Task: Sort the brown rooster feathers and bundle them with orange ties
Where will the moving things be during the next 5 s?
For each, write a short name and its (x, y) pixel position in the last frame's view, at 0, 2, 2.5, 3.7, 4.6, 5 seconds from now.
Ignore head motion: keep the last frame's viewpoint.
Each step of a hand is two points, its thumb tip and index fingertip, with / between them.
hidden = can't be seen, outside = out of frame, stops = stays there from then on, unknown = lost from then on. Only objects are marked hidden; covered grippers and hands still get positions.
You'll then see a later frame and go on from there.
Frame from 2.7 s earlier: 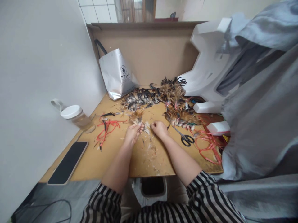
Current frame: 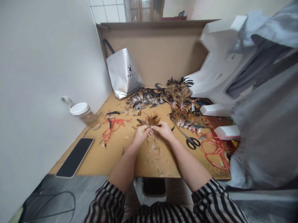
bunch of brown rooster feathers: (150, 121) hidden (141, 119) (143, 120) stops
orange plastic tie: hidden (136, 126) (150, 127) (152, 129) (149, 128) (149, 128)
right hand: (151, 127)/(152, 128) (136, 128)/(137, 126) (151, 128)/(151, 128) stops

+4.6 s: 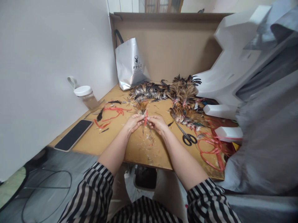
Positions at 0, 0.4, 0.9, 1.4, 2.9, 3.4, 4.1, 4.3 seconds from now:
bunch of brown rooster feathers: (142, 108) (142, 108) (142, 108) (142, 108) (144, 109) (147, 112) stops
orange plastic tie: (146, 118) (146, 118) (148, 119) (148, 119) (149, 122) stops
left hand: (145, 117)/(146, 117) (145, 117)/(146, 117) (144, 117)/(145, 117) (144, 117)/(146, 117) (145, 118)/(147, 118) (148, 122)/(149, 122) stops
right hand: (147, 118)/(148, 120) (147, 118)/(148, 120) (148, 119)/(148, 120) (148, 119)/(148, 119) (150, 119)/(150, 120) (150, 119)/(151, 120) (153, 117)/(154, 118) (153, 116)/(154, 117)

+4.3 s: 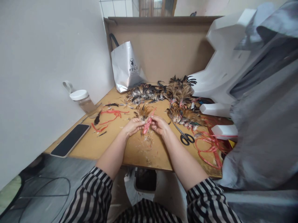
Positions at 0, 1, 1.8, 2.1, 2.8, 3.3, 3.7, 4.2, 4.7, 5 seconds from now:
bunch of brown rooster feathers: (143, 113) (141, 112) (142, 111) (141, 111) (141, 110) (139, 109) (137, 109) (142, 111) (140, 110) (139, 110)
left hand: (145, 123)/(147, 122) (144, 120)/(145, 120) (144, 120)/(146, 119) (144, 120)/(146, 120) (143, 120)/(145, 118) (142, 118)/(143, 118) (141, 117)/(142, 117) (145, 121)/(147, 121) (143, 119)/(145, 119) (142, 119)/(144, 118)
right hand: (150, 117)/(151, 119) (150, 116)/(152, 117) (147, 119)/(151, 119) (148, 119)/(150, 120) (147, 118)/(149, 119) (144, 123)/(147, 123) (145, 123)/(145, 122) (146, 119)/(148, 120) (145, 123)/(146, 123) (146, 123)/(148, 123)

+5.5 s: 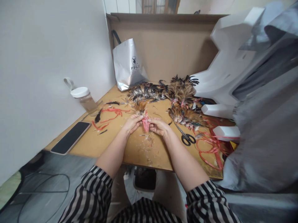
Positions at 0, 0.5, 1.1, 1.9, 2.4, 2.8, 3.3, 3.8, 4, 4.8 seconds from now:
bunch of brown rooster feathers: (140, 108) (142, 110) (140, 109) (135, 106) (136, 105) (138, 105) stops
orange plastic tie: (146, 123) (146, 122) (143, 119) (147, 115) (144, 116) stops
right hand: (147, 121)/(149, 121) (149, 118)/(150, 119) (144, 122)/(143, 118) (152, 113)/(153, 115) (148, 116)/(148, 116) (148, 117)/(147, 118) (145, 119)/(145, 118) (145, 120)/(145, 119) stops

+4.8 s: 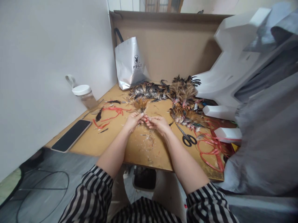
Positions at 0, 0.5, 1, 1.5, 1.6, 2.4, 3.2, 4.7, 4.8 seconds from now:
orange plastic tie: (146, 118) (151, 115) (149, 108) (147, 113) (147, 113) (146, 120) (146, 119) (157, 112) (158, 112)

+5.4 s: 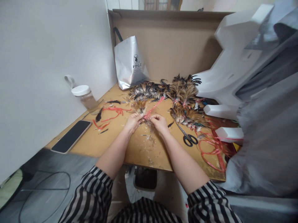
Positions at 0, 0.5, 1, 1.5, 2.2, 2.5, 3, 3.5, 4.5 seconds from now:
bunch of brown rooster feathers: (139, 108) (130, 105) (96, 107) (142, 106) (137, 104) (137, 106) (142, 106) (143, 108) (146, 110)
orange plastic tie: (151, 111) (151, 113) (162, 111) (155, 115) (147, 121) (147, 126) (151, 112) (149, 113) (151, 115)
left hand: (145, 115)/(145, 115) (136, 112)/(135, 113) (108, 116)/(106, 118) (146, 112)/(149, 111) (141, 112)/(141, 112) (142, 115)/(141, 117) (148, 115)/(149, 114) (148, 115)/(148, 115) (150, 118)/(151, 118)
right hand: (150, 118)/(151, 119) (165, 113)/(166, 113) (166, 111)/(166, 112) (165, 119)/(165, 120) (149, 121)/(145, 123) (147, 124)/(144, 127) (151, 116)/(152, 117) (150, 118)/(150, 119) (152, 117)/(152, 118)

